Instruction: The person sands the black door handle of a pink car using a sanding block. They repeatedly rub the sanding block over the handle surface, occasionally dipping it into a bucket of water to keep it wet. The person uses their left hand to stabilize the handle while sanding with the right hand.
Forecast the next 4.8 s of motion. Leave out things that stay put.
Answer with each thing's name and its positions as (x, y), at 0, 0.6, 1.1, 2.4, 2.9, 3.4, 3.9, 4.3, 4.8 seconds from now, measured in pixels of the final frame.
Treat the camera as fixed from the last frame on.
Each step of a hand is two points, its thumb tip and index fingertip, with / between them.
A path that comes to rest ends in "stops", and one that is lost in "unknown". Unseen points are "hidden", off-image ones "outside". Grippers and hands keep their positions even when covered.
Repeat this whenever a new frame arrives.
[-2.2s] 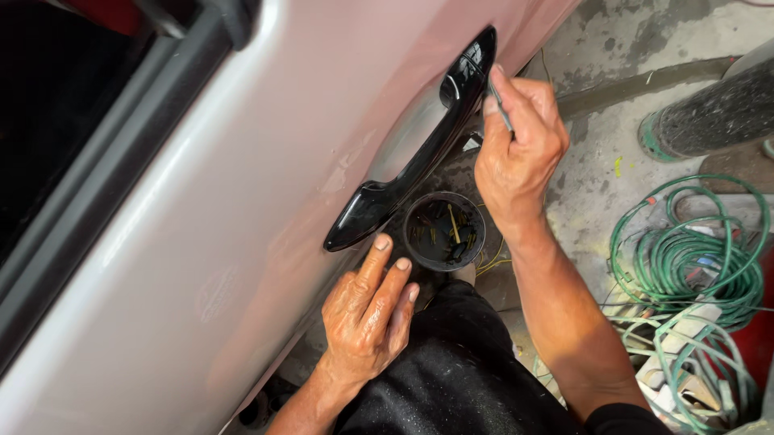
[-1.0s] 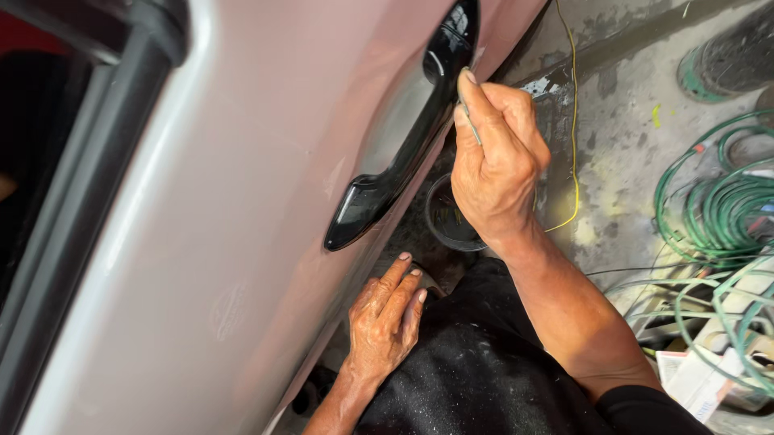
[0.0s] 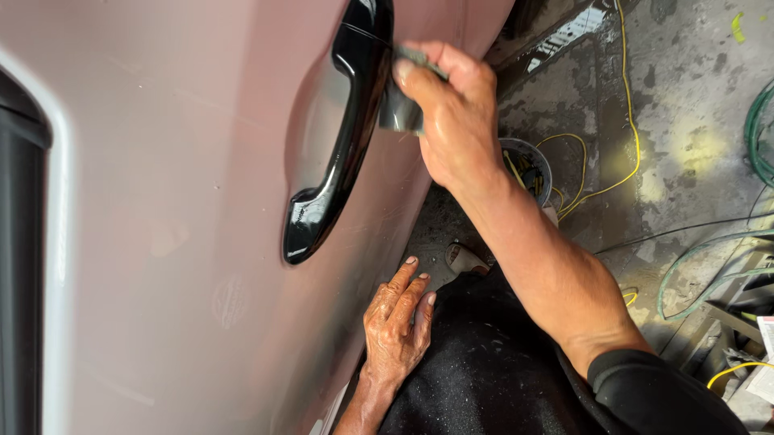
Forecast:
folded gray sandpaper block: (405, 97) (378, 159) (352, 226) hidden hidden hidden (325, 101) (334, 120) (342, 126)
left hand: (430, 295)/(425, 281) (418, 298)/(413, 287) (411, 307)/(405, 296) (411, 269)/(372, 263) (423, 275)/(390, 276) (426, 269)/(393, 265) (418, 270)/(388, 264) (411, 267)/(385, 258) (340, 257)/(280, 274)
right hand: (407, 54)/(401, 38) (377, 135)/(375, 120) (353, 204)/(353, 197) (352, 131)/(354, 137) (353, 87)/(361, 90) unknown

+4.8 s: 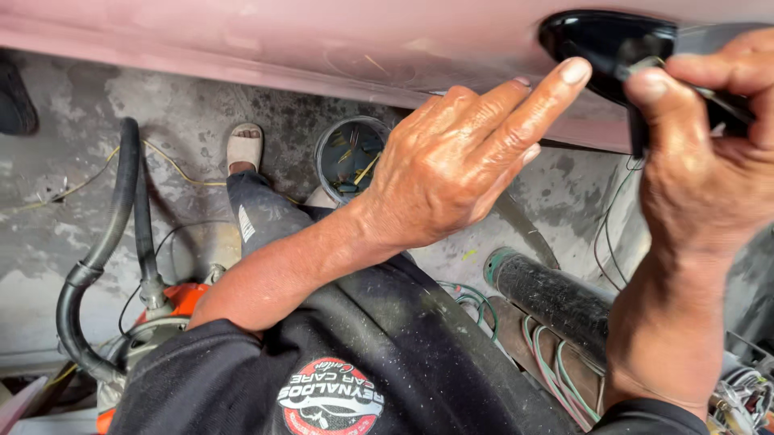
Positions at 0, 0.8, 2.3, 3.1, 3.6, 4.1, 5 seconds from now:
folded gray sandpaper block: (640, 106) (678, 108) hidden hidden hidden hidden hidden
left hand: (508, 152)/(553, 86) (525, 151)/(606, 82) (472, 228)/(493, 178) (471, 220)/(488, 180) (450, 222)/(470, 181) (440, 215)/(456, 173) (448, 209)/(463, 173)
right hand: (673, 102)/(674, 98) (703, 110)/(716, 95) (629, 92)/(596, 80) (639, 114)/(623, 87) (752, 137)/(745, 127) (772, 159)/(756, 134) outside/(771, 135)

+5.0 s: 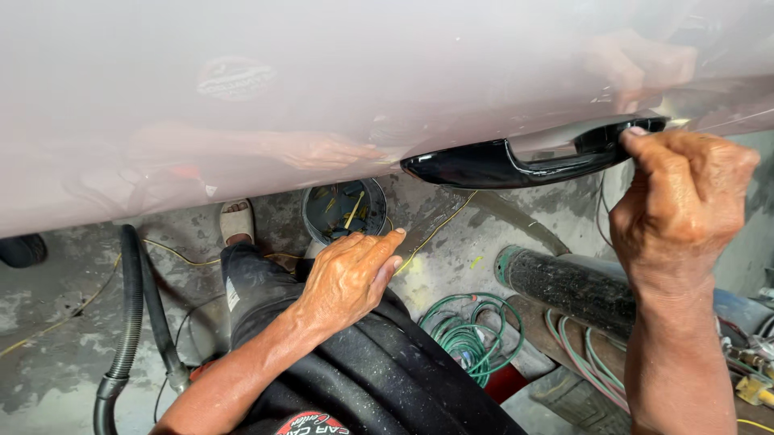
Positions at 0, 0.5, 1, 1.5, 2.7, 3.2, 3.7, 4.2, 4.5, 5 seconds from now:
folded gray sandpaper block: hidden hidden (666, 148) (670, 156) (594, 181) (552, 177) (560, 185) (531, 206) (536, 205) (530, 210)
left hand: (397, 263)/(400, 231) (407, 259)/(411, 230) (407, 261)/(412, 234) (427, 273)/(438, 245) (491, 237)/(535, 217) (477, 239)/(524, 222) (431, 269)/(463, 260) (372, 276)/(395, 266) (379, 279)/(401, 269) (372, 281)/(389, 268)
right hand: (656, 163)/(632, 153) (651, 159)/(644, 137) (663, 156)/(663, 143) (655, 150)/(670, 140) (606, 163)/(619, 152) (578, 163)/(591, 151) (552, 176)/(563, 169) (563, 186)/(575, 184) (564, 190)/(575, 187) (547, 201)/(560, 200)

